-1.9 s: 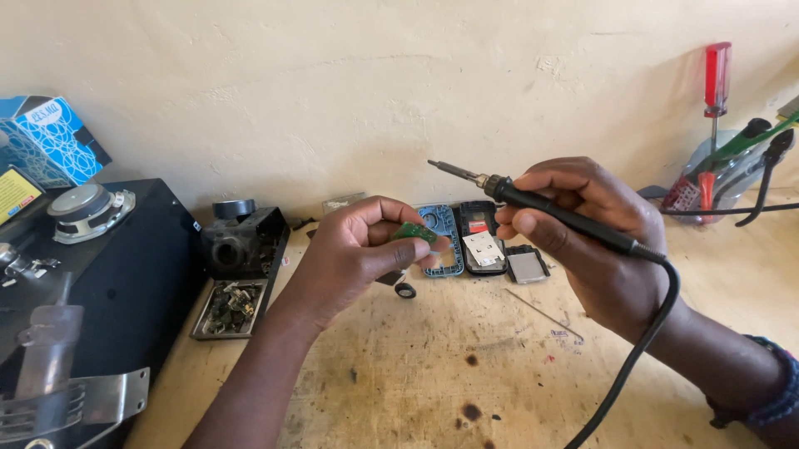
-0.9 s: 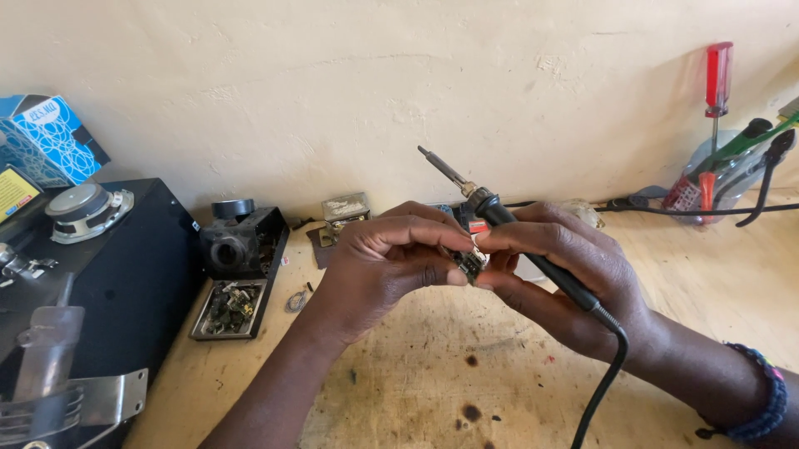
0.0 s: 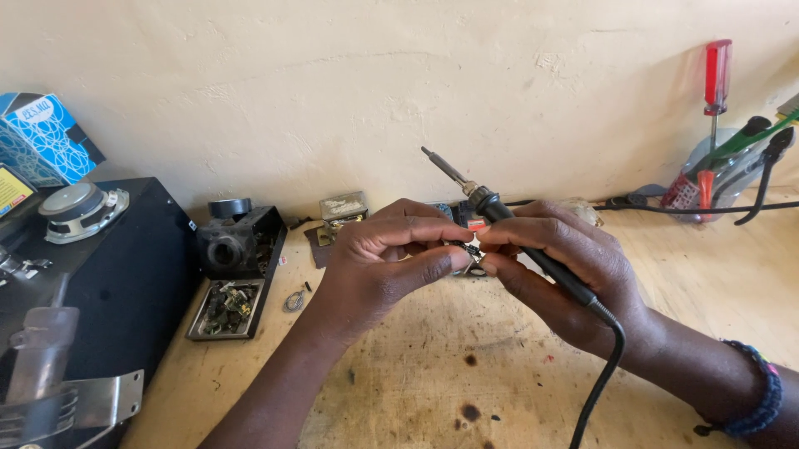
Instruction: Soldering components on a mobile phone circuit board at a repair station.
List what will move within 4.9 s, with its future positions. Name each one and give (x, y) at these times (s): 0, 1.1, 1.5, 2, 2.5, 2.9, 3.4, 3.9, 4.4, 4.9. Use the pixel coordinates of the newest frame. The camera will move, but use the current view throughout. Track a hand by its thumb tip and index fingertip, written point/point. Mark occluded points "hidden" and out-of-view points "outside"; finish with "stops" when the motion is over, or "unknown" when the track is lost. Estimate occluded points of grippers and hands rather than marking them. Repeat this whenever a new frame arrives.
black soldering iron: (512, 226) (575, 217) (561, 225) (560, 227) (556, 237) (557, 236) (587, 206) (577, 211) (577, 214) (531, 235)
green phone circuit board with attached screen: (467, 254) (420, 246) (419, 236) (420, 238) (419, 237) (421, 234) (421, 222) (422, 229) (421, 230) (349, 209)
left hand: (463, 260)/(470, 233) (424, 229)/(424, 215) (424, 230)/(426, 214) (422, 231)/(426, 214) (421, 230)/(425, 215) (421, 227)/(426, 212) (429, 226)/(430, 205) (440, 229)/(437, 210) (435, 230)/(437, 214) (348, 192)/(348, 168)
right hand: (489, 262)/(486, 240) (552, 216)/(548, 203) (542, 231)/(534, 210) (542, 237)/(533, 213) (537, 245)/(530, 223) (537, 243)/(532, 220) (564, 209)/(561, 189) (558, 217)/(554, 196) (557, 220)/(555, 196) (514, 250)/(502, 226)

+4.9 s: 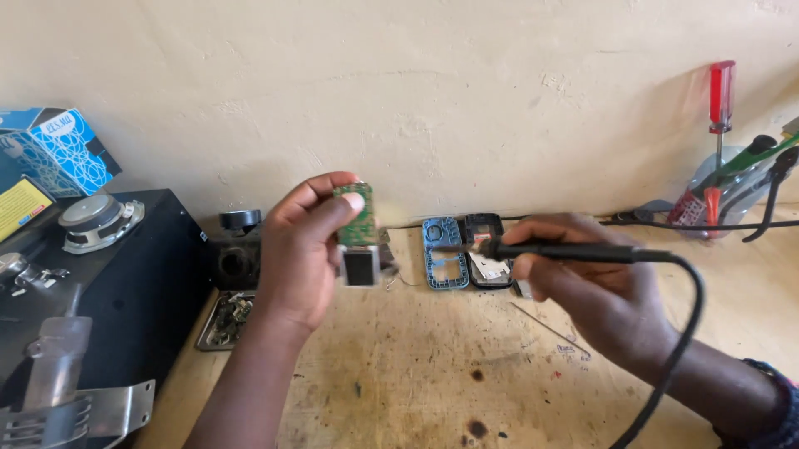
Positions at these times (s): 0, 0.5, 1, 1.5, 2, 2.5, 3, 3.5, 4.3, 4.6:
black soldering iron: (537, 251) (509, 267) (505, 269) (506, 271) (506, 272) (503, 272) (536, 246) (528, 261) (520, 267) (521, 267)
green phone circuit board with attached screen: (357, 222) (364, 222) (366, 220) (374, 257) (382, 269) (382, 269) (386, 261) (395, 272) stops
left hand: (356, 206)/(357, 182) (367, 204)/(369, 184) (367, 200)/(371, 186) (385, 236)/(389, 237) (392, 250)/(400, 253) (391, 251)/(398, 252) (396, 242)/(405, 246) (411, 255)/(418, 255) stops
right hand: (520, 265)/(508, 241) (496, 279)/(480, 266) (492, 281)/(477, 267) (491, 283)/(477, 268) (490, 282)/(476, 266) (490, 282)/(476, 269) (524, 258)/(511, 235) (506, 270)/(497, 255) (506, 279)/(493, 265) (504, 276)/(493, 264)

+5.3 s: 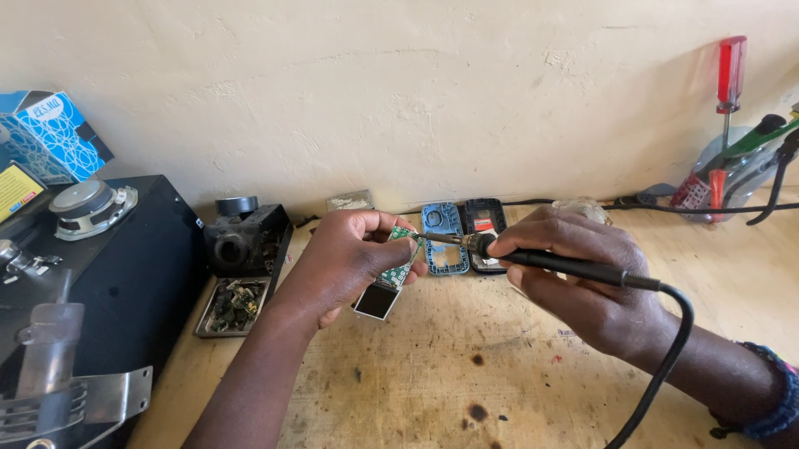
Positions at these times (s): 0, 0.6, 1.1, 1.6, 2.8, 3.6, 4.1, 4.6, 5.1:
black soldering iron: (524, 256) (528, 267) (518, 273) (517, 280) (517, 282) (511, 295) (522, 276) (513, 250) (424, 208)
green phone circuit board with attached screen: (395, 261) (396, 262) (397, 262) (397, 262) (397, 262) (397, 263) (390, 254) (348, 209) (331, 208)
left hand: (414, 248)/(420, 238) (413, 250)/(420, 263) (412, 251)/(421, 265) (412, 252)/(422, 256) (417, 251)/(423, 252) (418, 247)/(414, 248) (410, 245)/(412, 240) (358, 183)/(363, 177) (335, 182)/(338, 173)
right hand: (510, 266)/(494, 252) (515, 276)/(494, 264) (511, 284)/(488, 270) (507, 286)/(483, 276) (502, 280)/(503, 283) (503, 294)/(475, 292) (506, 285)/(508, 275) (510, 258)/(489, 247) (419, 219)/(412, 207)

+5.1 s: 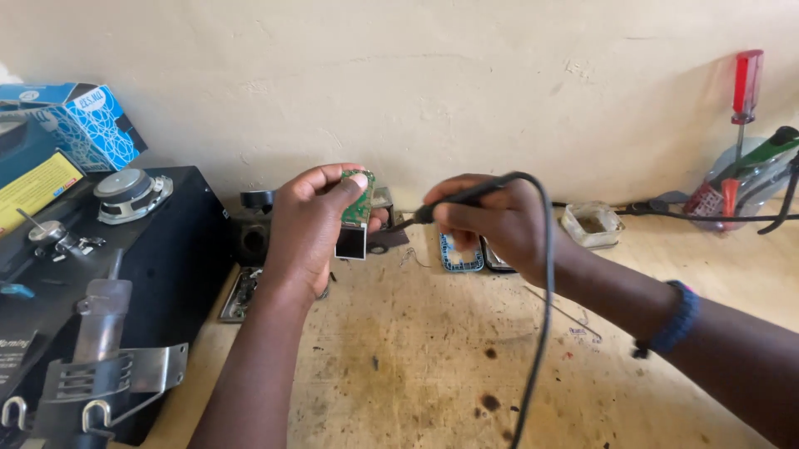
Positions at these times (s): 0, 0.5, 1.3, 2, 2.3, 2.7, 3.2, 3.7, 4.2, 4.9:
black soldering iron: (444, 206) (489, 178) (568, 212) (570, 205) (568, 209) (595, 189) (599, 175) (567, 190) (574, 185) (577, 183)
green phone circuit board with attached screen: (356, 203) (357, 188) (506, 250) (505, 236) (506, 235) (504, 227) (498, 223) (490, 230) (493, 226) (496, 226)
left hand: (362, 178)/(363, 170) (366, 169)/(359, 150) (501, 266)/(500, 236) (501, 269)/(501, 243) (498, 264)/(498, 243) (511, 265)/(512, 241) (500, 257)/(498, 256) (490, 263)/(469, 255) (480, 256)/(466, 256) (483, 255)/(471, 256)
right hand: (440, 216)/(433, 205) (481, 184)/(471, 172) (526, 253)/(532, 233) (526, 255)/(536, 231) (523, 255)/(534, 235) (544, 229)/(551, 210) (536, 225)/(554, 194) (512, 243)/(527, 201) (515, 244)/(535, 198) (517, 243)/(538, 198)

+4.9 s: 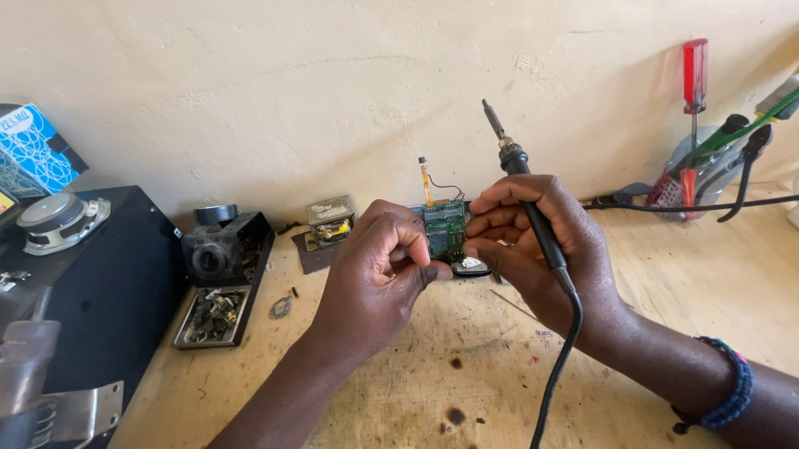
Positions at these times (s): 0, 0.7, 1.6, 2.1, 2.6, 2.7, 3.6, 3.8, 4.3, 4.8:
black soldering iron: (523, 185) (521, 188) (567, 146) (553, 171) (550, 178) (550, 179) (547, 193) stops
green phone circuit board with attached screen: (446, 233) (442, 236) (429, 237) stops
left hand: (436, 263)/(420, 266) (444, 249)/(432, 247) (433, 250)/(420, 251) (433, 261)/(418, 262) (434, 262)/(413, 265) (434, 262)/(415, 263) (426, 253)/(414, 254) (424, 250)/(411, 255) (426, 251)/(412, 254) (425, 256)/(407, 255)
right hand: (468, 249)/(486, 202) (465, 249)/(479, 203) (569, 142)/(554, 137) (545, 168)/(530, 168) (547, 169)/(521, 178) (547, 172)/(522, 180) (542, 195)/(518, 194) (542, 197)/(519, 196) (537, 199)/(517, 198) (536, 203)/(515, 202)

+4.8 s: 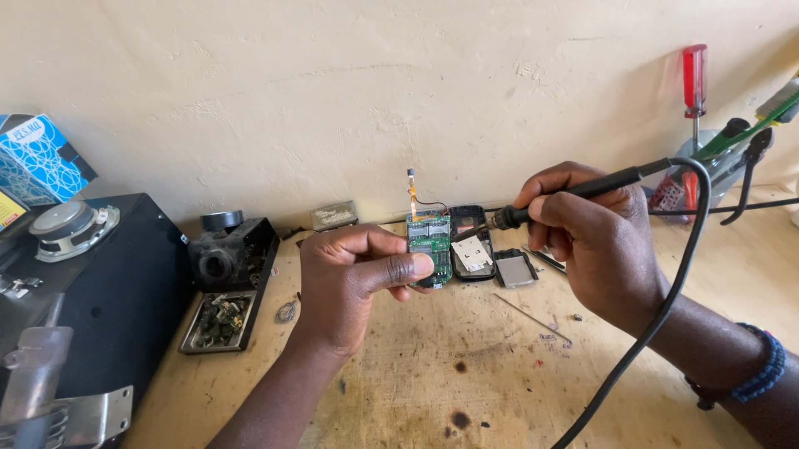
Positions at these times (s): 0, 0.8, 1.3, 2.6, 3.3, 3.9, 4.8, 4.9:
black soldering iron: (547, 205) (547, 207) (544, 207) (521, 197) (503, 217) (523, 255) (527, 241) (528, 237)
green phone circuit board with attached screen: (429, 248) (432, 255) (427, 249) (403, 360) (414, 361) (433, 353) (436, 335) (433, 329)
left hand: (429, 263)/(411, 262) (432, 269)/(412, 273) (426, 258)/(415, 256) (403, 343)/(379, 377) (392, 368)/(435, 344) (415, 357)/(445, 336) (447, 359)/(432, 329) (456, 358)/(422, 324)
right hand: (539, 209)/(517, 208) (537, 208)/(516, 209) (534, 207)/(515, 209) (504, 203)/(494, 198) (505, 217)/(498, 204) (528, 272)/(526, 236) (515, 242)/(521, 230) (511, 233)/(521, 227)

